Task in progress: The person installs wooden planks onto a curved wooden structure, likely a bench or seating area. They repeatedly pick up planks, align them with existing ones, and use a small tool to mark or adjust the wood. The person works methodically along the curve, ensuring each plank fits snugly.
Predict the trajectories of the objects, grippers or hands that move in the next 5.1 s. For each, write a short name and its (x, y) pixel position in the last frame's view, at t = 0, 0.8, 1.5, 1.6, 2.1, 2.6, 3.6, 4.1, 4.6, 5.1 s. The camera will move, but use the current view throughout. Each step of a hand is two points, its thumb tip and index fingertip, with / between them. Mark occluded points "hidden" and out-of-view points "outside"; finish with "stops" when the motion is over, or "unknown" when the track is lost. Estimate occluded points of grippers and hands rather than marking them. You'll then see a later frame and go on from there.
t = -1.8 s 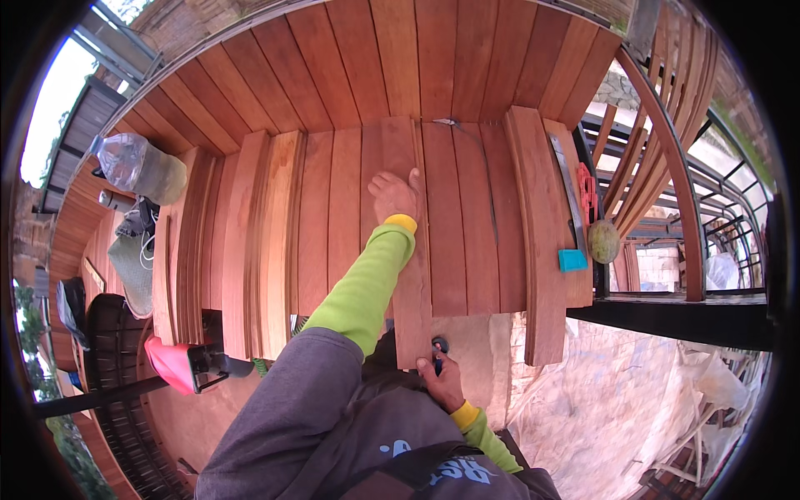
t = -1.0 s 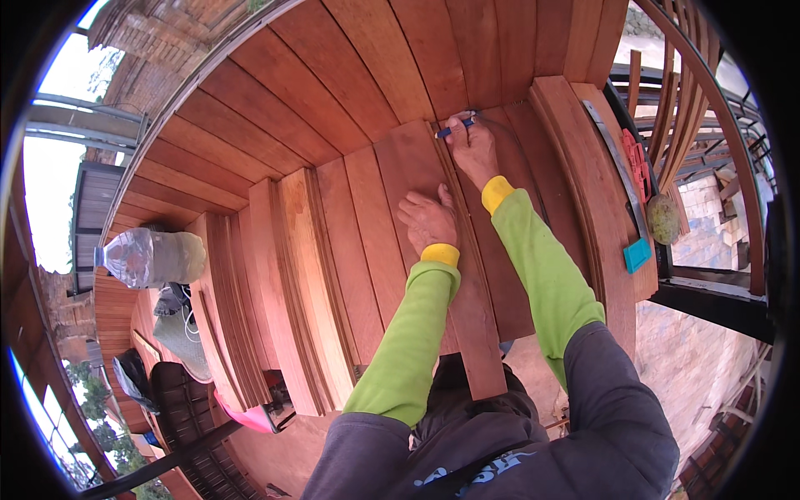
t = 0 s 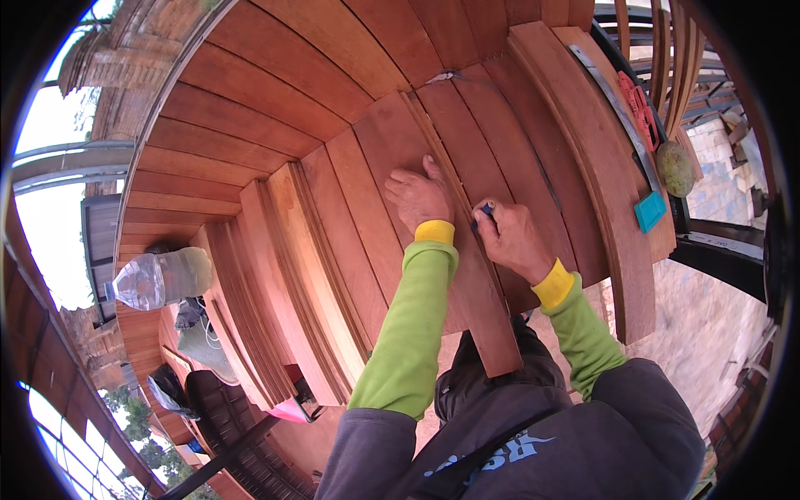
blue marking knife: (482, 214) (489, 204) (487, 226) (515, 299) (529, 334) (446, 139) (437, 96) (421, 79) (542, 321) (474, 196)
long reddish-brown template plank: (450, 237) (469, 232) (455, 251) (458, 253) (452, 255) (453, 240) (467, 222) (465, 226) (459, 238) (458, 240)
left hand: (429, 156)/(406, 176) (437, 150)/(411, 171) (426, 145)/(398, 166) (425, 146)/(396, 168) (424, 144)/(390, 166) (428, 154)/(405, 173) (437, 153)/(414, 174) (436, 152)/(413, 174) (430, 150)/(402, 172) (428, 155)/(404, 174)
right hand: (477, 208)/(482, 211) (485, 201)/(484, 203) (488, 239)/(491, 237) (508, 304)/(512, 300) (524, 336)/(525, 326) (443, 138)/(451, 142) (432, 99)/(433, 105) (417, 82)/(426, 92) (540, 313)/(534, 308) (472, 196)/(470, 192)

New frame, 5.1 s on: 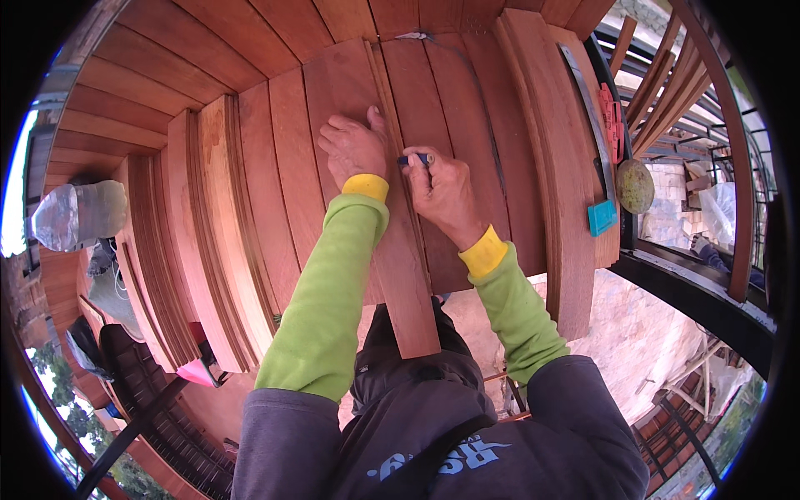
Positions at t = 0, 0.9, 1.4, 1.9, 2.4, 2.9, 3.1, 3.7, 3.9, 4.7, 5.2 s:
blue marking knife: (414, 160) (415, 140) (496, 330) (457, 316) (494, 365) (412, 453) (412, 454) (427, 381) (424, 384) (448, 252) (440, 215)
long reddish-brown template plank: (386, 206) (390, 206) (387, 195) (345, 229) (345, 231) (321, 247) stops
light orange tapered plank: (398, 144) (398, 144) (398, 144) (398, 144) (422, 218) (380, 196) (381, 202) (380, 230) (391, 228) (214, 264) (156, 242)
left hand: (374, 111)/(343, 127) (375, 111)/(344, 127) (391, 108)/(336, 113) (326, 148)/(281, 155) (333, 149)/(289, 157) (321, 232)/(304, 223) (327, 251)/(320, 235) (393, 274)/(378, 247) (420, 284)/(372, 250) (278, 361)/(240, 342) (198, 306)/(173, 301)
right hand: (412, 159)/(411, 156) (412, 140)/(414, 147) (493, 326)/(482, 323) (444, 316)/(444, 316) (475, 363)/(476, 371) (388, 443)/(397, 450) (396, 445)/(397, 445) (405, 383)/(419, 385) (403, 389)/(421, 382) (436, 251)/(440, 245) (434, 216)/(437, 205)

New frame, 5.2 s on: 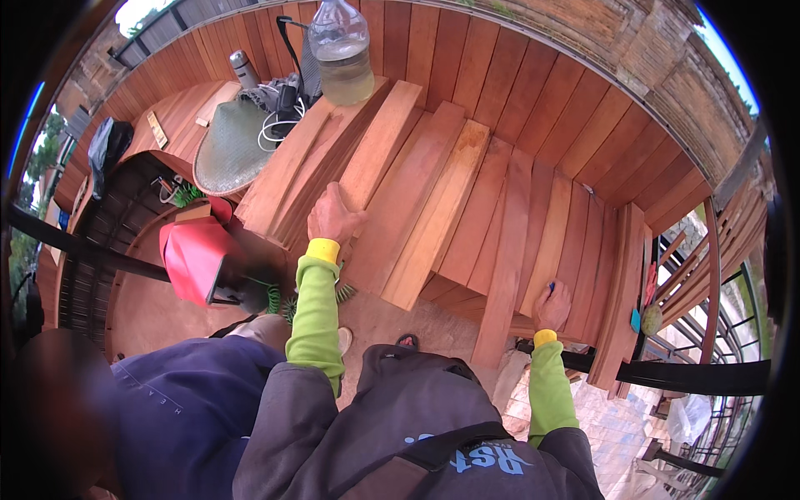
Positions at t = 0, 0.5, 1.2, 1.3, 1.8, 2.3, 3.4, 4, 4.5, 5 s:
blue marking knife: (551, 289) (550, 296) (541, 286) (544, 286) (514, 355) (514, 350) (509, 349) (503, 341) (514, 338) (544, 377)
long reddish-brown template plank: (510, 254) (510, 254) (510, 254) (510, 254) (500, 263) (505, 257) (504, 258) (509, 254) (515, 257) (569, 288)
light orange tapered plank: (376, 147) (377, 165) (368, 176) stops
salmon-brown wooden plank: (404, 194) (404, 194) (404, 194) (404, 194) (404, 194) (404, 194) (404, 194) (410, 179) (410, 181) (495, 243)
left hand: (363, 217)/(337, 193) (362, 202)/(341, 182) (468, 327)/(456, 314) (474, 339)/(460, 328) (470, 357)/(453, 348) (471, 359)/(452, 346) (387, 247)/(362, 230) (389, 247)/(361, 233) (399, 246)/(366, 236) (484, 321)/(452, 305)
right hand: (548, 287)/(553, 282) (547, 294)/(551, 288) (539, 289)/(545, 284) (543, 289)/(547, 284) (511, 350)/(506, 345) (508, 345)/(502, 344) (503, 341)/(498, 342) (495, 329)/(491, 344) (509, 326)/(505, 343) (541, 363)/(534, 376)

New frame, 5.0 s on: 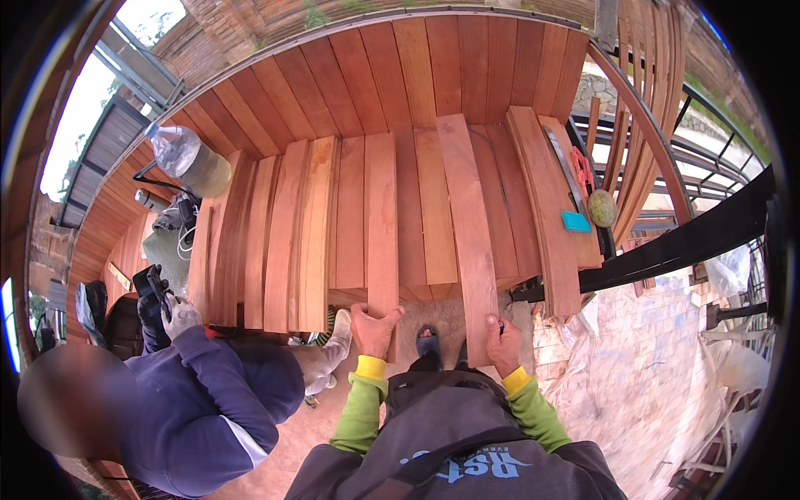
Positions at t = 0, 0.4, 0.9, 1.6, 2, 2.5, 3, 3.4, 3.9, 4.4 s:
blue marking knife: (501, 329) (520, 342) (523, 339) (527, 337) (513, 338) (476, 311) (476, 333) stops
long reddish-brown template plank: (472, 231) (502, 246) (502, 254) (502, 253) (480, 258) (448, 233) (454, 225) stops
salmon-brown wooden plank: (381, 231) (436, 214) (439, 222) (433, 205) stops
left hand: (399, 307)/(367, 306) (456, 282)/(418, 273) (439, 305)/(442, 314) (422, 313)/(437, 320) (437, 300)/(446, 307) (442, 247)/(443, 258) (443, 230)/(445, 241) (441, 228)/(442, 238) (442, 230)/(431, 225) (443, 230)/(436, 227)
right hand: (487, 317)/(493, 331) (510, 331)/(512, 344) (512, 328)/(514, 341) (516, 327)/(519, 341) (499, 328)/(502, 343) (465, 300)/(467, 317) (466, 323)/(476, 307) (458, 331)/(480, 296) (457, 334)/(480, 302) (456, 335)/(478, 303)

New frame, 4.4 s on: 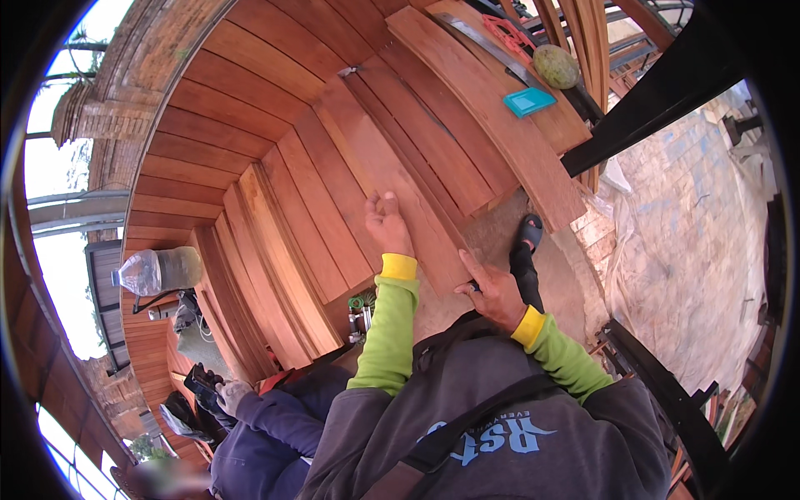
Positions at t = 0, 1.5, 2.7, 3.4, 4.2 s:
blue marking knife: (474, 285) (509, 268) (493, 270) (480, 270) (485, 272)
left hand: (390, 191)/(385, 190) (449, 289)/(430, 249) (452, 287)/(436, 249) (454, 288)/(437, 247) (385, 132)/(343, 127)
right hand: (460, 292)/(464, 250) (495, 263)/(501, 254) (485, 263)/(484, 262) (463, 266)/(471, 260) (466, 266)/(473, 266)

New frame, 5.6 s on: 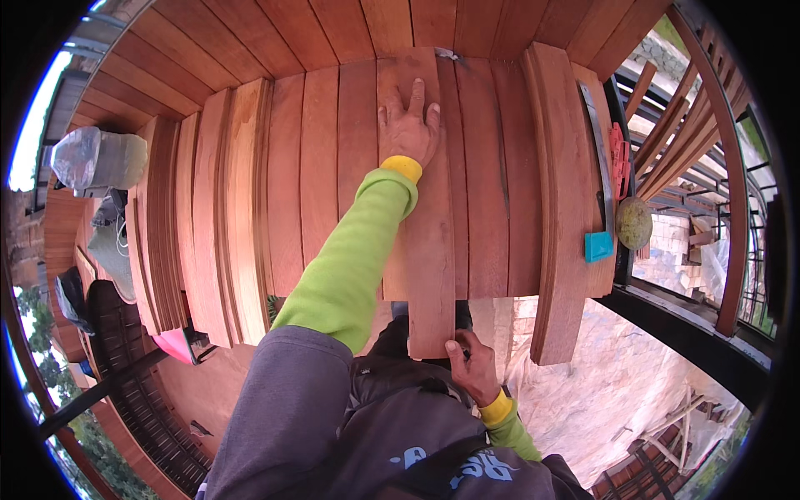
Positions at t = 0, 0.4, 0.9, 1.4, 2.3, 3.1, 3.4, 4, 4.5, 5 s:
blue marking knife: (464, 351) (490, 259) (482, 110) (463, 82) (452, 59) (482, 375) (469, 246) (456, 388) (462, 363) (456, 105)
long reddish-brown template plank: (429, 206) (415, 214) (426, 199) (425, 205) (422, 204) (405, 234) (401, 220) (399, 227) (404, 224) (416, 214)
left hand: (433, 106)/(414, 81) (428, 104)/(414, 78) (431, 103)/(417, 77) (433, 104)/(419, 78) (428, 106)/(414, 80) (422, 96)/(407, 70) (423, 90)/(409, 63) (422, 89)/(409, 59) (420, 88)/(409, 63) (428, 99)/(412, 74)
right hand: (454, 342)/(457, 338) (494, 240)/(489, 221) (481, 103)/(476, 99) (459, 72)/(454, 78) (449, 50)/(452, 57) (480, 373)/(479, 365) (466, 251)/(468, 235) (452, 388)/(455, 377) (456, 362)/(462, 348) (458, 101)/(456, 104)

